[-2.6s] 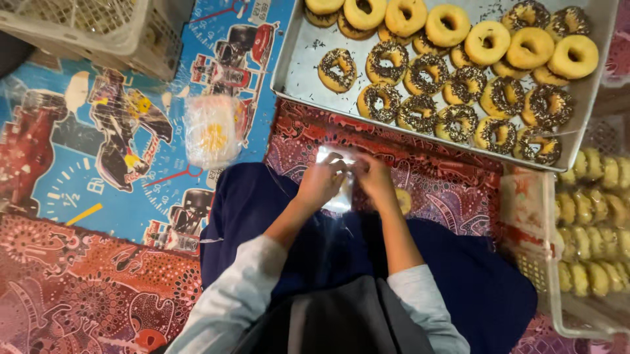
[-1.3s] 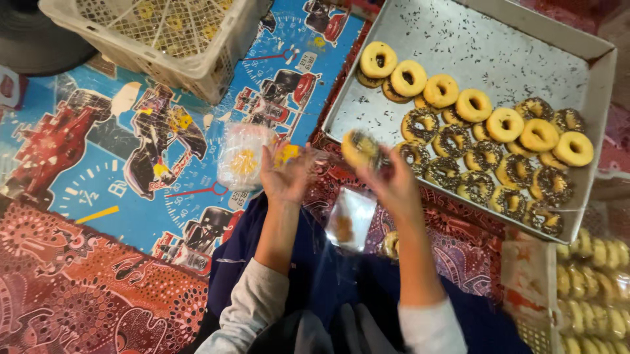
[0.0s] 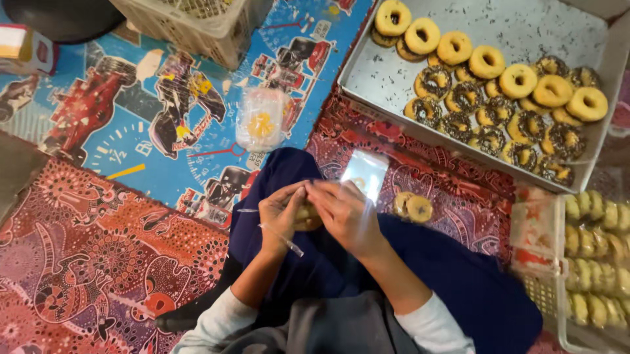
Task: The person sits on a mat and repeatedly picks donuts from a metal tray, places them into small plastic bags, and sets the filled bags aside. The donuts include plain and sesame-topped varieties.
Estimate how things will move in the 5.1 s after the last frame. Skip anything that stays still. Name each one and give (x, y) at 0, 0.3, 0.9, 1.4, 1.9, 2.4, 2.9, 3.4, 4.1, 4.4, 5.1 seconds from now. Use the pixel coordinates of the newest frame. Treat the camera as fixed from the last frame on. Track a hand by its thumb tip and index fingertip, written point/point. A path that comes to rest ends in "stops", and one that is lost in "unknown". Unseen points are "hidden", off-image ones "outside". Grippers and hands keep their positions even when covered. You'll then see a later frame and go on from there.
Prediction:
chocolate sprinkle donut: (307, 216) (312, 211) (301, 227) (302, 206) (408, 211) (403, 212) (416, 202) (539, 213) (621, 182) (597, 170) outside
small clear bag with yellow logo: (307, 212) (313, 208) (302, 222) (302, 206) (408, 212) (403, 212) (417, 202) (539, 213) (620, 181) (597, 170) outside
small clear bag with yellow logo: (364, 177) (364, 177) (364, 177) (364, 177) (364, 177) (364, 177) (364, 177) (364, 177) (369, 184) (369, 184) (379, 179)
bagged donut: (418, 208) (418, 208) (418, 208) (418, 208) (412, 212) (406, 215) (422, 208) (545, 217) (618, 182) (621, 193) (628, 223)
bagged donut: (403, 205) (403, 205) (403, 205) (403, 205) (408, 206) (414, 207) (419, 209) (540, 217) (570, 177) (579, 165) (614, 220)
white plastic crate of bagged donuts: (581, 261) (581, 261) (581, 261) (581, 261) (581, 261) (581, 261) (581, 261) (581, 261) (581, 261) (581, 261) outside
left hand: (302, 195)/(307, 188) (305, 198)/(309, 190) (295, 192)/(301, 193) (288, 208)/(285, 214) (385, 201)/(380, 193) (408, 201)/(393, 194) (426, 195)/(414, 187) (491, 202)/(489, 191) (383, 163)/(383, 158) (381, 165)/(383, 163) (384, 178)/(383, 176)
right hand: (314, 205)/(312, 193) (348, 184)/(347, 167) (321, 202)/(314, 198) (332, 216)/(328, 220) (421, 207)/(416, 204) (434, 203)/(421, 201) (463, 201)/(463, 196) (573, 214)/(562, 200) outside (585, 162)/(622, 152) outside

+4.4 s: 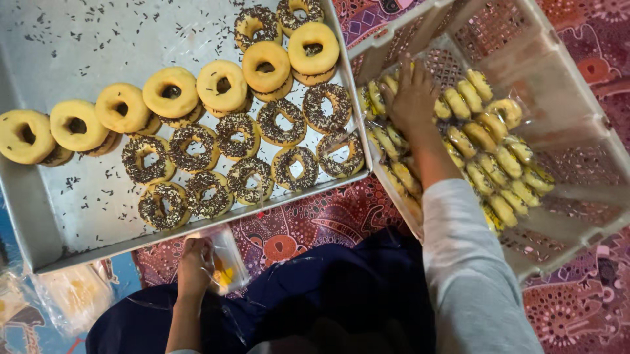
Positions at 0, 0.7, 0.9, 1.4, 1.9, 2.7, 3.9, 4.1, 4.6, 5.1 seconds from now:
chocolate sprinkle donut: (411, 77) (477, 121) (477, 121) (477, 121) (477, 121) (477, 121) hidden hidden hidden hidden
chocolate sprinkle donut: (148, 158) (148, 158) (148, 158) (148, 158) (148, 158) (148, 158) (170, 156) (145, 160) (118, 332) outside
small clear bag with yellow logo: (411, 77) (477, 121) (477, 121) (477, 121) (477, 121) (477, 121) hidden hidden hidden hidden
small clear bag with yellow logo: (224, 262) (230, 248) (224, 252) (218, 243) (218, 247) (202, 284) (106, 286) (108, 273) (71, 330) outside
bagged donut: (439, 98) (465, 127) (465, 127) (465, 127) (465, 127) (465, 127) hidden hidden hidden hidden
bagged donut: (391, 87) (451, 132) (451, 132) (451, 132) (451, 132) (451, 132) hidden hidden hidden hidden
white plastic crate of bagged donuts: (482, 143) (505, 182) (505, 198) stops
left hand: (210, 248)/(211, 245) (223, 258)/(223, 254) (225, 260)/(223, 254) (234, 267)/(237, 254) (236, 253)/(238, 249) (261, 275)/(261, 263) (65, 304)/(74, 291) (68, 293)/(84, 274) outside/(30, 315) outside
right hand: (388, 86)/(410, 52) (564, 300)/(611, 293) (582, 303)/outside (480, 157)/(492, 141) (542, 153)/(546, 161) (377, 226)/(376, 205) (142, 202)/(168, 155) (120, 206)/(140, 156) outside/(84, 351) outside

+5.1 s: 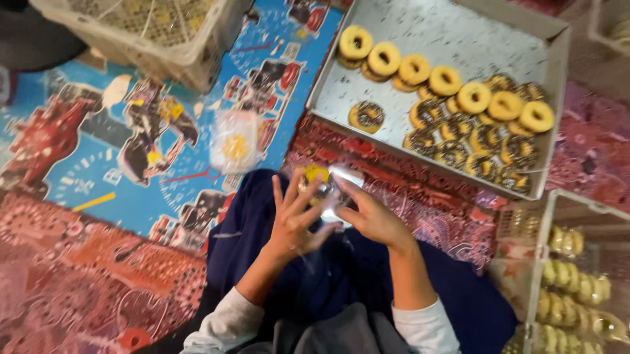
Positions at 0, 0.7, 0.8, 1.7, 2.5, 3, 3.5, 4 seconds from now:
chocolate sprinkle donut: (315, 184) (273, 229) (275, 229) (279, 229) (327, 218) (380, 200) (392, 196) hidden
small clear bag with yellow logo: (316, 182) (272, 225) (273, 225) (279, 226) (328, 218) (380, 200) (393, 197) hidden
small clear bag with yellow logo: (344, 195) (344, 195) (344, 195) (344, 195) (344, 195) (336, 195) (343, 188) (353, 187)
left hand: (331, 222)/(328, 193) (265, 208)/(269, 202) (269, 210)/(273, 204) (257, 211)/(262, 210) (307, 211)/(304, 214) (331, 175)/(335, 169) (341, 170)/(340, 149) (351, 172)/(349, 166)
right hand: (335, 208)/(334, 173) (275, 213)/(269, 201) (274, 207)/(264, 189) (296, 205)/(287, 206) (331, 216)/(334, 200) (378, 197)/(399, 186) (355, 176)/(356, 172) (366, 173)/(366, 166)

